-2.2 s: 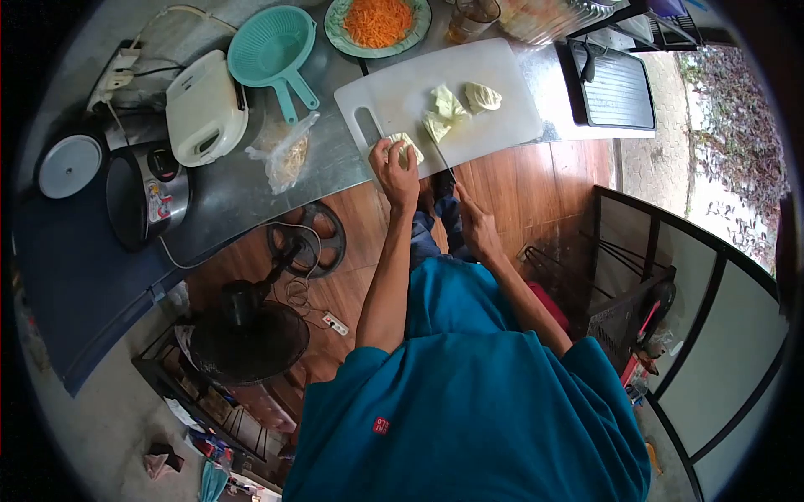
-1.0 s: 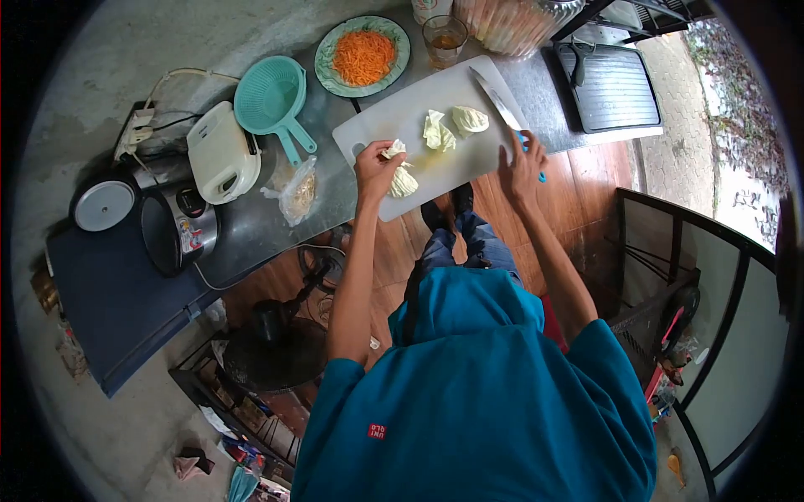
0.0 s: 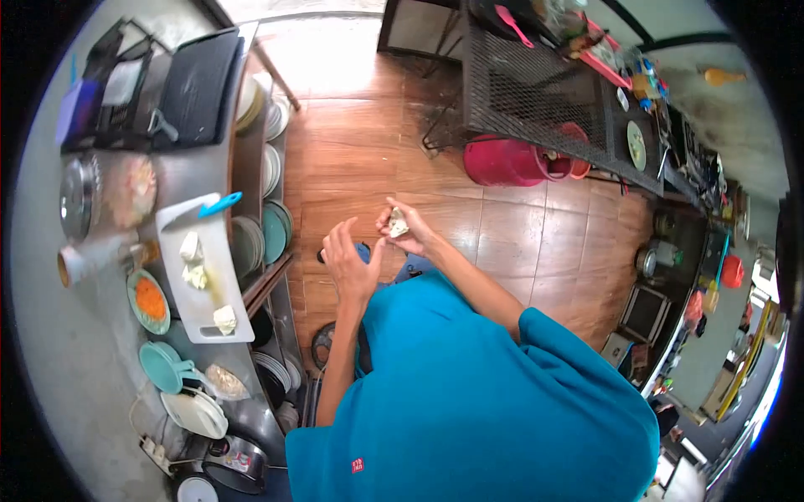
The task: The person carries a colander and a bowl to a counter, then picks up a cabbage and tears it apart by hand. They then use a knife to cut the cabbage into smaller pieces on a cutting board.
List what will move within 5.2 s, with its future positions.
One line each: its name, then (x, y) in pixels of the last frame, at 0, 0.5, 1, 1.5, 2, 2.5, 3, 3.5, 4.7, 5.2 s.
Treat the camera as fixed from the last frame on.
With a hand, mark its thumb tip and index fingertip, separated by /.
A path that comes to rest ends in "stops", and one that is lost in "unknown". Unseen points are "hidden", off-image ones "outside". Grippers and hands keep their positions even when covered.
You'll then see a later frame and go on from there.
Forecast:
knife with blue handle: (201, 212) (201, 212) (201, 212) (201, 212) (201, 212) (172, 248) (109, 316) stops
ribbed cabbage wedge: (225, 319) (225, 319) (225, 319) (225, 319) (225, 319) (206, 332) (171, 350) stops
pale inner cabbage chunk: (191, 246) (191, 246) (191, 246) (191, 246) (191, 246) (191, 246) (191, 249) (167, 293) (147, 328) (155, 328)
left hand: (379, 239)/(356, 218) (391, 267)/(376, 260) (334, 283)/(325, 278) (318, 320)/(313, 315) (244, 348)/(229, 350) (232, 317)/(214, 322) (196, 281)/(183, 284) (153, 310)/(156, 291) (140, 351)/(136, 332) (148, 343)/(144, 335)
right hand: (390, 195)/(382, 217) (540, 258)/(531, 260) (609, 202)/(599, 205) (451, 277)/(451, 280) (272, 217)/(268, 207) (211, 215)/(202, 206) (196, 253)/(176, 244) (166, 299)/(165, 292) (147, 340)/(128, 331) (159, 345)/(137, 329)

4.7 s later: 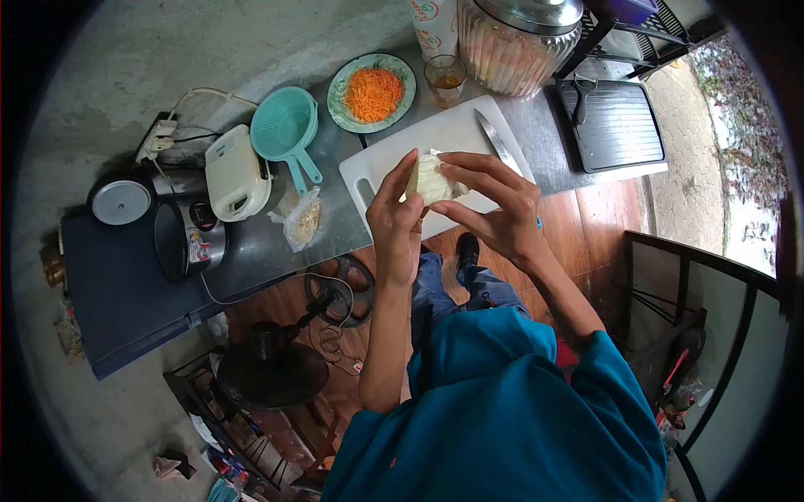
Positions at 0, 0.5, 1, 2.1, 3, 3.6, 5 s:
pale inner cabbage chunk: (431, 181) (429, 190) (423, 199) (412, 202) (386, 210) (394, 212) (399, 189)
curved layered cabbage piece: hidden hidden hidden (462, 179) (484, 170) (473, 165) (473, 165)
left hand: (413, 194)/(412, 153) (424, 201)/(405, 163) (424, 218)/(417, 168) (398, 220)/(407, 171) (364, 213)/(383, 189) (369, 218)/(391, 192) (396, 191)/(391, 176)
right hand: (438, 210)/(444, 169) (434, 230)/(444, 180) (435, 225)/(441, 173) (455, 179)/(454, 161) (470, 182)/(483, 153) (488, 183)/(491, 169) (395, 185)/(404, 179)

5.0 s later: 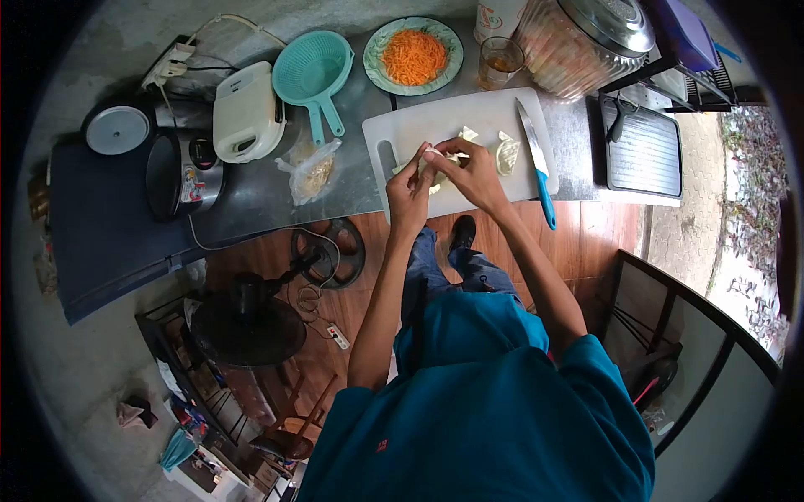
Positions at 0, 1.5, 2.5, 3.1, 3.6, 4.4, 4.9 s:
ribbed cabbage wedge: (404, 173) (404, 173) (417, 147) (438, 129) (453, 131) (474, 134) (474, 134)
loose cabbage leaf piece: (466, 137) (466, 137) (466, 137) (484, 120) (511, 128) (507, 138) (507, 138)
pale inner cabbage chunk: (431, 161) (399, 131) (439, 117) (478, 104) (514, 111) (507, 114) (507, 114)
curved layered cabbage piece: (506, 154) (506, 154) (511, 142) (537, 163) (537, 164) (391, 194) (407, 216)
left hand: (430, 162)/(425, 145) (391, 120)/(393, 115) (469, 152)/(442, 111) (481, 135)/(475, 106) (514, 140)/(507, 105) (365, 193)/(377, 181) (393, 214)/(399, 207)
right hand: (432, 156)/(439, 151) (425, 112)/(434, 101) (505, 150)/(519, 129) (537, 169)/(548, 148) (537, 171)/(557, 147) (457, 182)/(457, 169) (453, 164)/(456, 161)

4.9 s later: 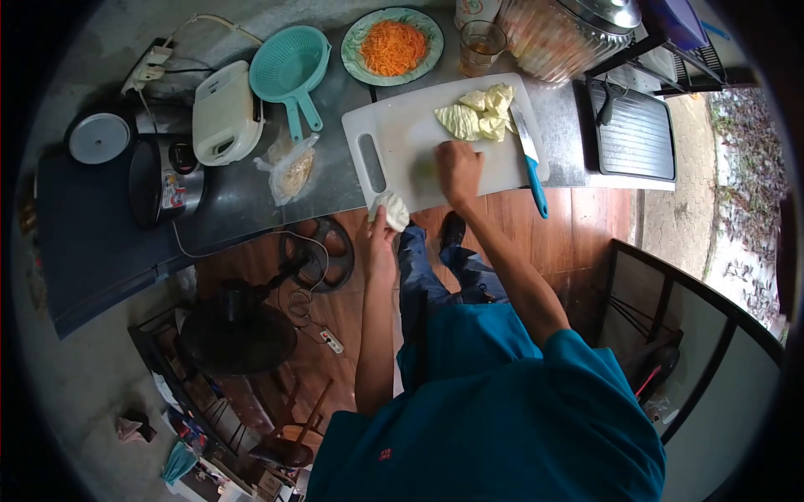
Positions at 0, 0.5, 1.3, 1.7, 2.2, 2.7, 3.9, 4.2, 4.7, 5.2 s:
knife with blue handle: (529, 153) (529, 156) (473, 203) (479, 199) (455, 197) (450, 190) (440, 182) (438, 189) (431, 176) (430, 178)
curved layered cabbage piece: (391, 210) (420, 174) (406, 162) (414, 160) (420, 154) (425, 155) (421, 153) (417, 153) (410, 153) (403, 153)
left hand: (375, 208)/(382, 202) (402, 175)/(410, 169) (408, 162)/(385, 143) (411, 176)/(406, 151) (422, 166)/(414, 149) (420, 166)/(411, 151) (418, 158)/(409, 144) (417, 163)/(412, 157) unknown
right hand: (437, 154)/(440, 151) (528, 182)/(542, 173) (492, 237)/(494, 235) (496, 229)/(494, 217) (473, 239)/(474, 214) (469, 241)/(466, 212) (465, 237)/(460, 205) (467, 245)/(461, 218) (459, 212)/(454, 195) (455, 214)/(453, 194)

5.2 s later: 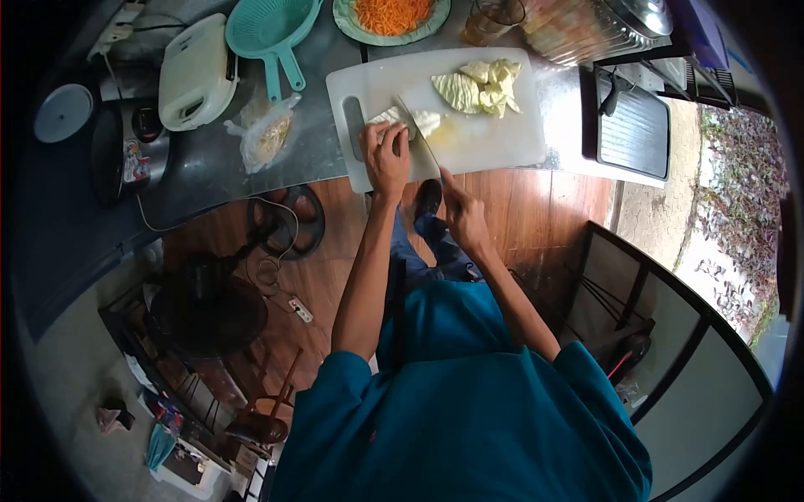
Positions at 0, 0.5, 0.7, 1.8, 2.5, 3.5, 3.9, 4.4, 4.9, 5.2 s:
knife with blue handle: (431, 153) (474, 166) (495, 163) (476, 157) (428, 169) (410, 153) (414, 165) (415, 154) (410, 163) (408, 158)
curved layered cabbage piece: (396, 120) (399, 104) (405, 104) (399, 132) (389, 129) stops
left hand: (407, 132)/(403, 124) (409, 120)/(406, 108) (413, 123)/(411, 109) (390, 147)/(389, 131) (395, 140)/(393, 132) (392, 138)/(389, 133) (392, 138)/(390, 134) (391, 139)/(389, 133) (391, 138)/(387, 131) (388, 133)/(385, 128)
right hand: (447, 191)/(446, 169) (486, 211)/(486, 189) (505, 213)/(506, 191) (482, 195)/(482, 177) (449, 208)/(444, 185) (432, 195)/(427, 170) (438, 212)/(433, 188) (437, 193)/(432, 170) (430, 207)/(426, 181) (425, 197)/(423, 171)

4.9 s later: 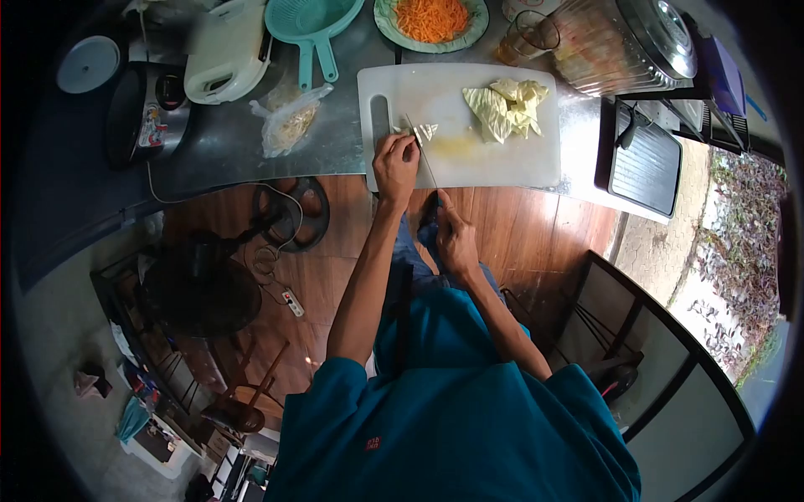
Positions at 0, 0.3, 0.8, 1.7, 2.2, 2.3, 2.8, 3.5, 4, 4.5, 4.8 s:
knife with blue handle: (430, 169) (429, 164) (428, 159) (418, 156) (428, 162) (424, 165) (420, 146) (416, 146) (428, 160) stops
right hand: (443, 215)/(443, 190) (441, 205)/(442, 179) (437, 205)/(440, 181) (424, 206)/(427, 182) (436, 209)/(442, 184) (434, 215)/(438, 190) (429, 190)/(432, 166) (419, 194)/(424, 169) (439, 208)/(441, 182) (434, 201)/(435, 174) (440, 206)/(443, 178)

